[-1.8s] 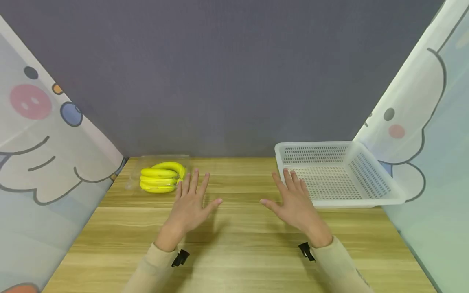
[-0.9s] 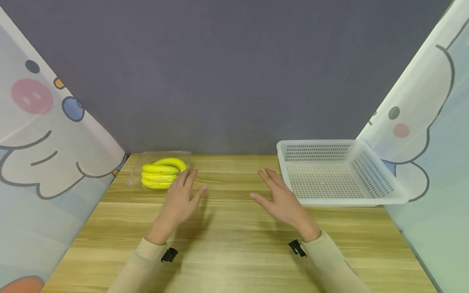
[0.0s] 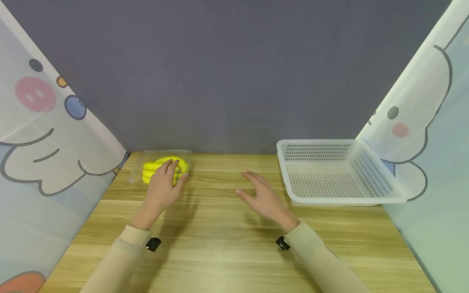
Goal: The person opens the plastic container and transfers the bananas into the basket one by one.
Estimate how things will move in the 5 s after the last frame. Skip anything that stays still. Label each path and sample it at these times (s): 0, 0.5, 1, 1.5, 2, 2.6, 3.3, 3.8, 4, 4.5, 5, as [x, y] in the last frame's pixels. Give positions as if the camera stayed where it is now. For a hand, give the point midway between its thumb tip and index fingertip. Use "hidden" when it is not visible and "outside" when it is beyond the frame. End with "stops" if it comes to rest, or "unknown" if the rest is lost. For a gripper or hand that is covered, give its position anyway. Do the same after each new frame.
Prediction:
clear plastic container of bananas: [161, 168] [161, 168] [161, 168] [161, 168] [161, 168] [161, 168] [164, 168] [167, 169] [168, 169] [171, 170] [173, 171]
left hand: [177, 169] [162, 166] [150, 163] [141, 165] [134, 167] [133, 170] [137, 173] [139, 175] [142, 175] [144, 175] [147, 177]
right hand: [238, 184] [229, 186] [222, 183] [220, 180] [216, 181] [215, 182] [210, 177] [204, 178] [203, 178] stops

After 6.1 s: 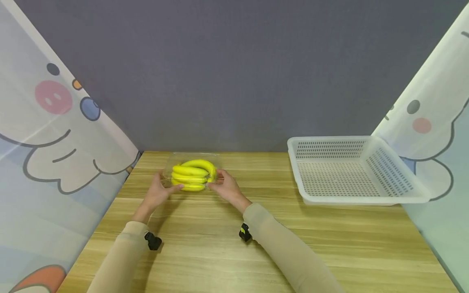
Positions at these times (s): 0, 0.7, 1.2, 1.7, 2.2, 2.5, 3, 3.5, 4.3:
clear plastic container of bananas: [193, 173] [200, 173] [204, 173] [210, 173] [216, 173] [219, 173] [223, 174] [228, 175] [236, 177]
left hand: [167, 178] [176, 179] [182, 180] [187, 178] [193, 178] [196, 178] [200, 179] [205, 180] [214, 182]
right hand: [209, 178] [217, 177] [222, 177] [227, 177] [234, 176] [238, 177] [243, 178] [248, 180] [257, 183]

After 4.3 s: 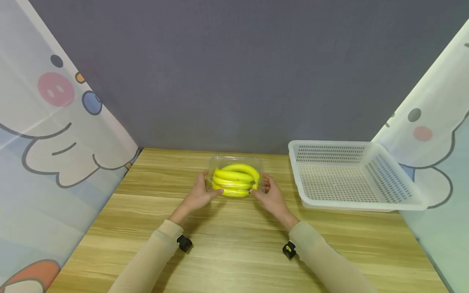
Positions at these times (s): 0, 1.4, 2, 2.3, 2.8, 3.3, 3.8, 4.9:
clear plastic container of bananas: [235, 177] [244, 187] [247, 191] [248, 193] [250, 195] [251, 198] stops
left hand: [213, 182] [221, 192] [224, 199] [225, 200] [227, 202] [226, 205] stops
right hand: [257, 184] [268, 195] [273, 200] [274, 202] [277, 205] [278, 208] [279, 211] [267, 213]

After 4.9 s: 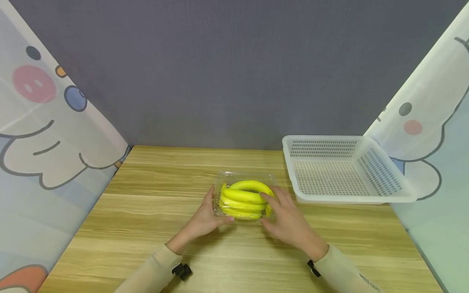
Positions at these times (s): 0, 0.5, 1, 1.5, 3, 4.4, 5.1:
right hand: [262, 211] [261, 210] [261, 209] [261, 208] [257, 208] [260, 201] [262, 194]

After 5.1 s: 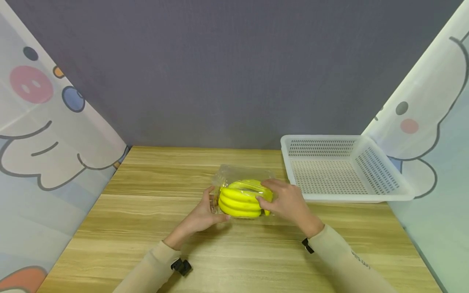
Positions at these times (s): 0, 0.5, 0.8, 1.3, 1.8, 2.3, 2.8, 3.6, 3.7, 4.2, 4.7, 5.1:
right hand: [260, 194] [261, 190] [262, 186] [262, 181] [265, 173] [268, 164] [268, 158] [269, 152] [269, 152] [267, 147] [267, 143] [268, 140]

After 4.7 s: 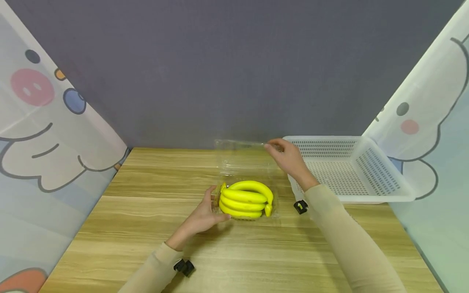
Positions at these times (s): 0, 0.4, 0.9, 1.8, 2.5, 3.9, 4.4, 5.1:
right hand: [267, 144] [268, 141] [272, 138] [280, 139] [269, 151] [257, 172] [251, 183] [246, 197]

